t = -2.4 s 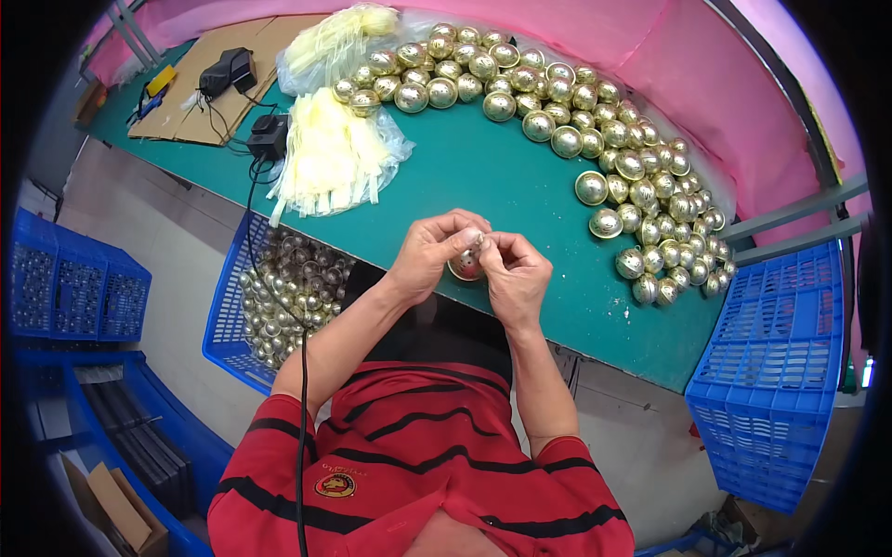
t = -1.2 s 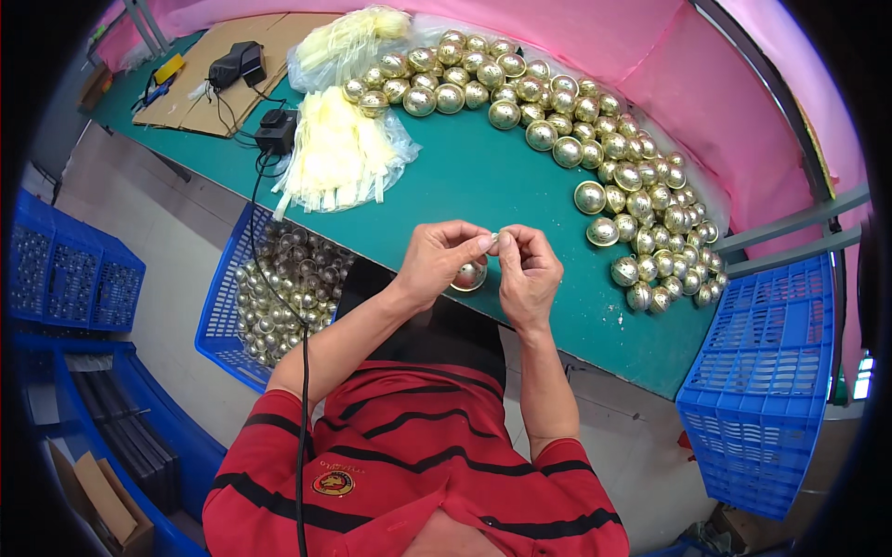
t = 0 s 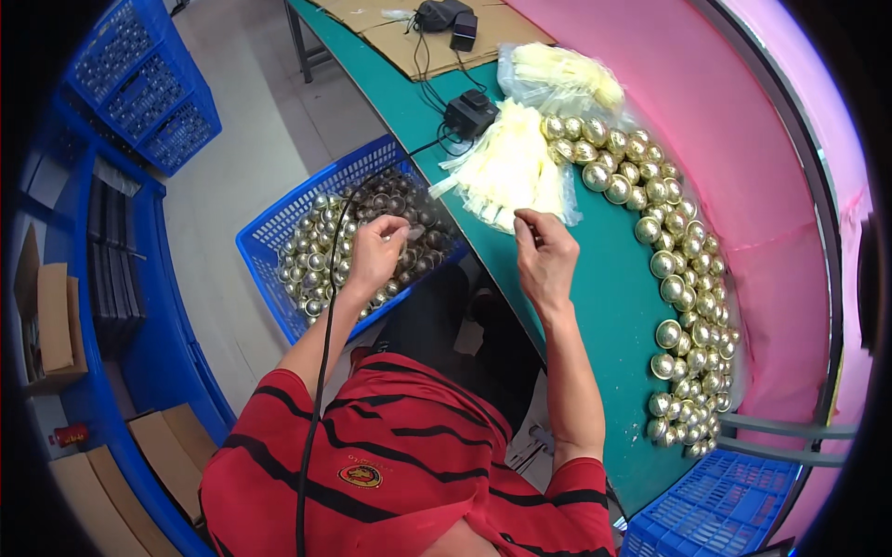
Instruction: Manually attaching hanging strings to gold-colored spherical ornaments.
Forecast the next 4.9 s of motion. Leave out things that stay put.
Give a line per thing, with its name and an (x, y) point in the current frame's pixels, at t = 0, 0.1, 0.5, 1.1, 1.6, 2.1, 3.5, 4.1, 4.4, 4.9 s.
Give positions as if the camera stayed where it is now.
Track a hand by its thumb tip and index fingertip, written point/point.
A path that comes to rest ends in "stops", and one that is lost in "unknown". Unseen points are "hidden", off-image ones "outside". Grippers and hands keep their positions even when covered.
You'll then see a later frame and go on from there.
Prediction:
gold ball ornament: (669, 334) (669, 334) (669, 334) (669, 334) (669, 334) (669, 334) (669, 334) (645, 328) (585, 333) (583, 335)
pale sheer ribbon: hidden hidden hidden (494, 171) (589, 224) (541, 325) (622, 357) (623, 367) (604, 346) (596, 341)
left hand: (418, 229)/(420, 226) (417, 235)/(419, 229) (442, 260)/(445, 253) (445, 248)/(447, 247) (488, 227)/(490, 218) (571, 281)/(571, 275) (651, 320)/(661, 306) (644, 342)/(664, 322) (585, 352)/(608, 328) (586, 353)/(603, 330)
right hand: (531, 220)/(532, 212) (510, 208)/(511, 199) (474, 175)/(467, 165) (505, 152)/(508, 149) (639, 199)/(635, 192) (570, 284)/(580, 261) (631, 364)/(629, 361) (630, 374)/(628, 372) (615, 355)/(615, 353) (608, 350)/(610, 345)

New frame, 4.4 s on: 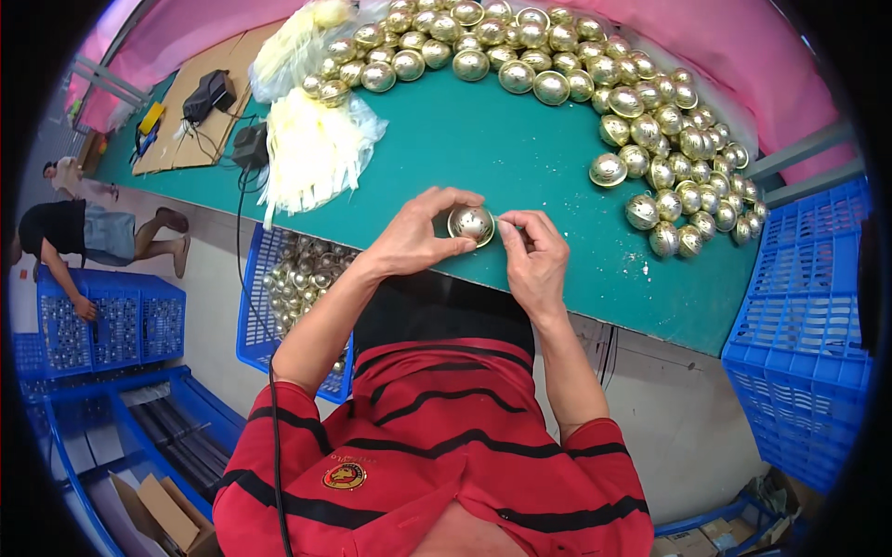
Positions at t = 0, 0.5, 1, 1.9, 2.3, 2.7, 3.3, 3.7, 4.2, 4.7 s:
gold ball ornament: (471, 226) (470, 230) (469, 234) (465, 231) (467, 230) (466, 231) (452, 230) (446, 235) stops
pale sheer ribbon: (499, 223) (485, 225) (475, 222) (469, 219) (472, 221) (471, 219) (485, 244) (447, 218) (453, 213) (451, 207)
left hand: (485, 244)/(491, 202) (484, 245)/(489, 207) (478, 223)/(485, 215) (474, 213)/(481, 203) (473, 216)/(481, 204) (475, 216)/(480, 212) (450, 182)/(456, 183) (447, 197)/(453, 196) (457, 215)/(462, 187) (458, 209)/(462, 185)
right hand: (520, 222)/(520, 219) (507, 222)/(504, 217) (495, 224)/(489, 212) (490, 222)/(483, 212) (492, 223)/(487, 212) (490, 219)/(488, 210) (505, 241)/(488, 212) (462, 222)/(455, 224) (462, 216)/(457, 227) (463, 223)/(459, 234)

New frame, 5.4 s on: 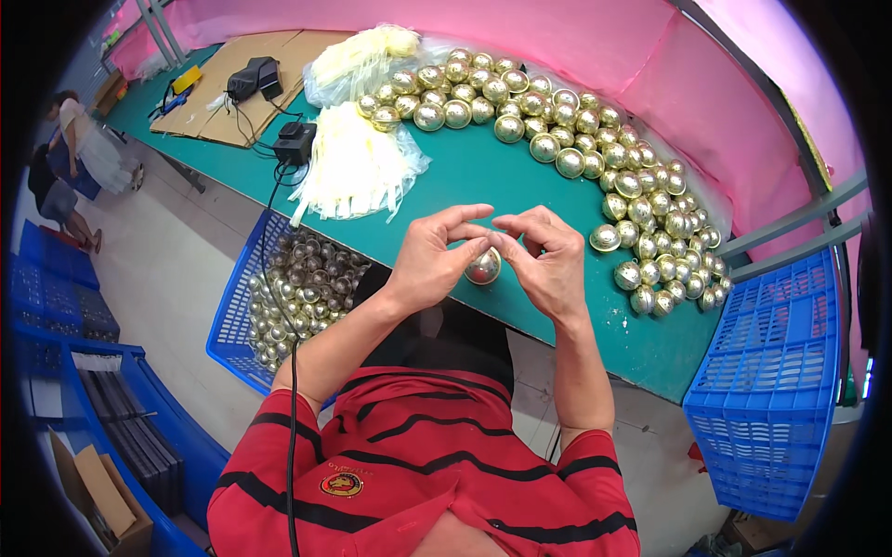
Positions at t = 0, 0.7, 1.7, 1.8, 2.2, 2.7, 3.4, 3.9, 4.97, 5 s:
gold ball ornament: (481, 265) (481, 262) (535, 235) (544, 226) (572, 218) (564, 227) (500, 285) (472, 264) (468, 256) (469, 256)
pale sheer ribbon: (492, 238) (490, 236) (519, 253) (518, 248) (525, 246) (517, 242) (489, 248) (481, 238) stops
left hand: (496, 239)/(498, 209) (499, 238)/(501, 206) (520, 265)/(530, 257) (516, 267)/(522, 258) (514, 260)/(518, 252) (506, 246)/(511, 242) (487, 236)/(494, 236) (486, 238)/(487, 237) (486, 230)/(495, 232) (486, 231)/(495, 232)
right hand: (512, 233)/(513, 220) (512, 232)/(513, 226) (518, 269)/(506, 246) (517, 263)/(511, 231) (527, 251)/(559, 196) (523, 248)/(542, 206) (503, 249)/(513, 235) (499, 240)/(502, 235) (496, 238)/(494, 234) (496, 237)/(494, 234)

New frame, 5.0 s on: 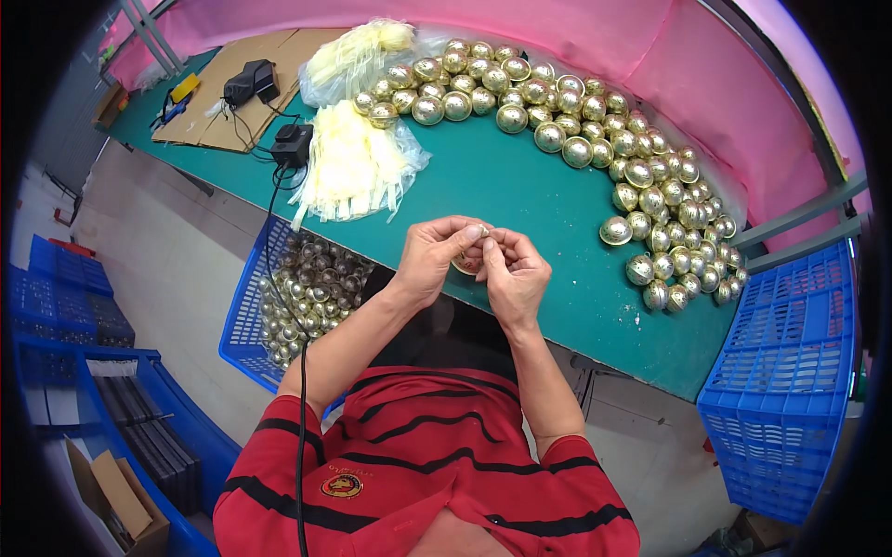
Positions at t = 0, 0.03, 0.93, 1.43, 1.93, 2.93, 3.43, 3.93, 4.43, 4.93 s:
gold ball ornament: (470, 256) (470, 256) (469, 274) (447, 291) (337, 291) hidden hidden hidden hidden hidden
gold ball ornament: (615, 231) (615, 231) (615, 231) (615, 231) (615, 231) (615, 231) (615, 231) (615, 231) (636, 222) (522, 236)
pale sheer ribbon: (485, 234) (486, 234) (491, 241) (477, 249) (342, 249) hidden hidden hidden hidden hidden
pale sheer ribbon: hidden hidden hidden hidden (393, 210) (434, 257) (457, 317) (504, 333) (548, 339) (537, 339)
left hand: (487, 228)/(497, 230) (487, 229)/(497, 230) (495, 248)/(497, 245) (478, 250)/(480, 255) (347, 257)/(351, 259) (420, 238)/(421, 225) (467, 240)/(463, 246) (514, 242)/(507, 254) (617, 247)/(645, 225) (536, 256)/(541, 219)
right hand: (499, 236)/(496, 232) (498, 236)/(496, 232) (512, 234)/(510, 232) (498, 239)/(495, 239) (432, 210)/(421, 200) (475, 219)/(471, 223) (481, 250)/(479, 244) (522, 259)/(523, 254) (598, 287)/(599, 284) (577, 269)/(575, 268)

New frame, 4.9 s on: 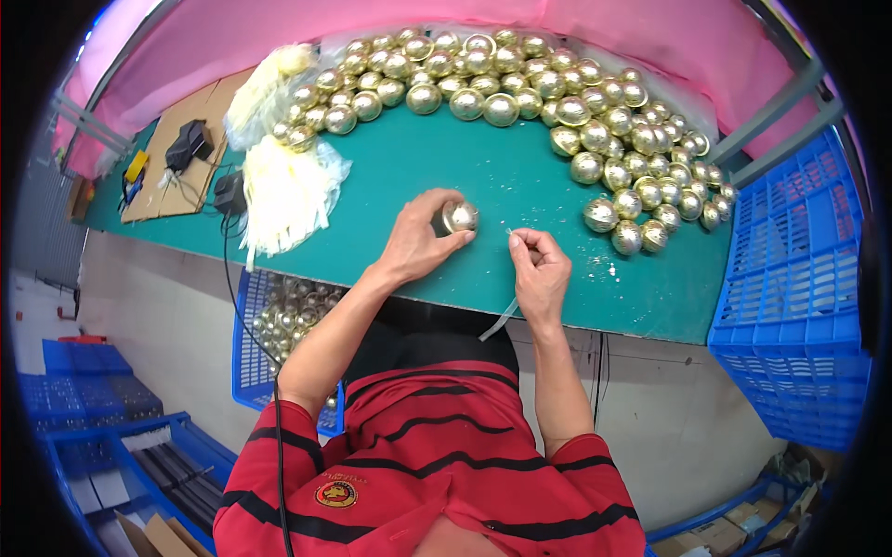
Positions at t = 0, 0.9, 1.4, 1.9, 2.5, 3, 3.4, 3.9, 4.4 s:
gold ball ornament: (459, 217) (440, 243) (441, 246) (442, 247) (441, 245) (441, 249) (438, 248) (422, 256) (412, 263)
pale sheer ribbon: (500, 320) (457, 318) (461, 315) (465, 316) (464, 318) (464, 320) (472, 310) (433, 250) (417, 252)
left hand: (478, 234)/(473, 194) (458, 260)/(450, 221) (453, 260)/(455, 218) (451, 238)/(458, 216) (449, 237)/(458, 219) (452, 242)/(458, 228) (438, 229)/(443, 223) (413, 213)/(418, 209) (399, 222)/(405, 217)
right hand: (525, 235)/(525, 235) (469, 239)/(468, 231) (471, 238)/(468, 231) (466, 240)/(461, 232) (465, 240)/(463, 233) (462, 238)/(462, 230) (465, 248)/(462, 237) (458, 259)/(435, 233) (428, 252)/(416, 242)

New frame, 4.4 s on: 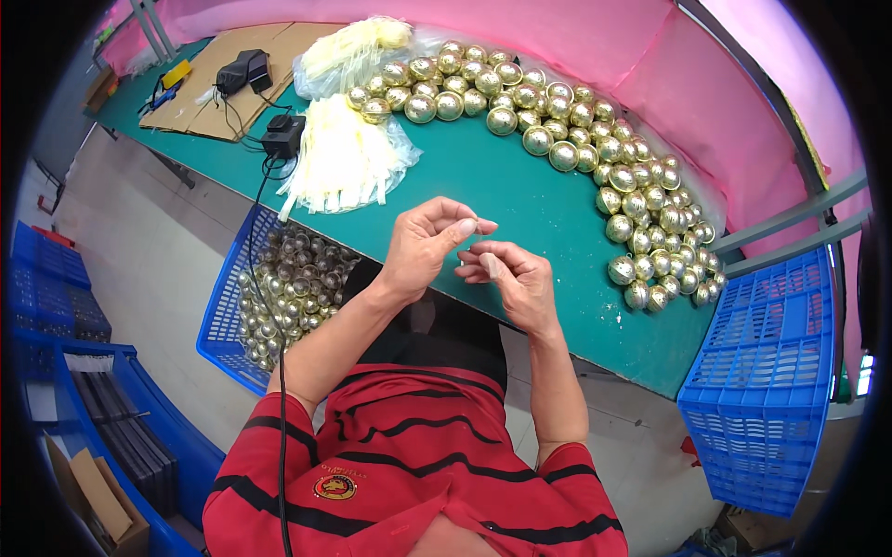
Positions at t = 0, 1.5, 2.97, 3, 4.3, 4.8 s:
gold ball ornament: (474, 260) (476, 267) (479, 288) (477, 292) (475, 265) (478, 265)
pale sheer ribbon: (485, 252) (491, 235) (508, 260) (507, 261) (488, 244) (491, 245)
left hand: (481, 220)/(485, 218) (498, 239)/(499, 210) (507, 265)/(512, 264) (508, 263)/(513, 263) (492, 238)/(503, 242) (499, 244)/(507, 242)
right hand: (495, 255)/(481, 243) (510, 231)/(510, 224) (524, 261)/(526, 255) (522, 259)/(524, 254) (503, 245)/(503, 239) (504, 246)/(505, 243)

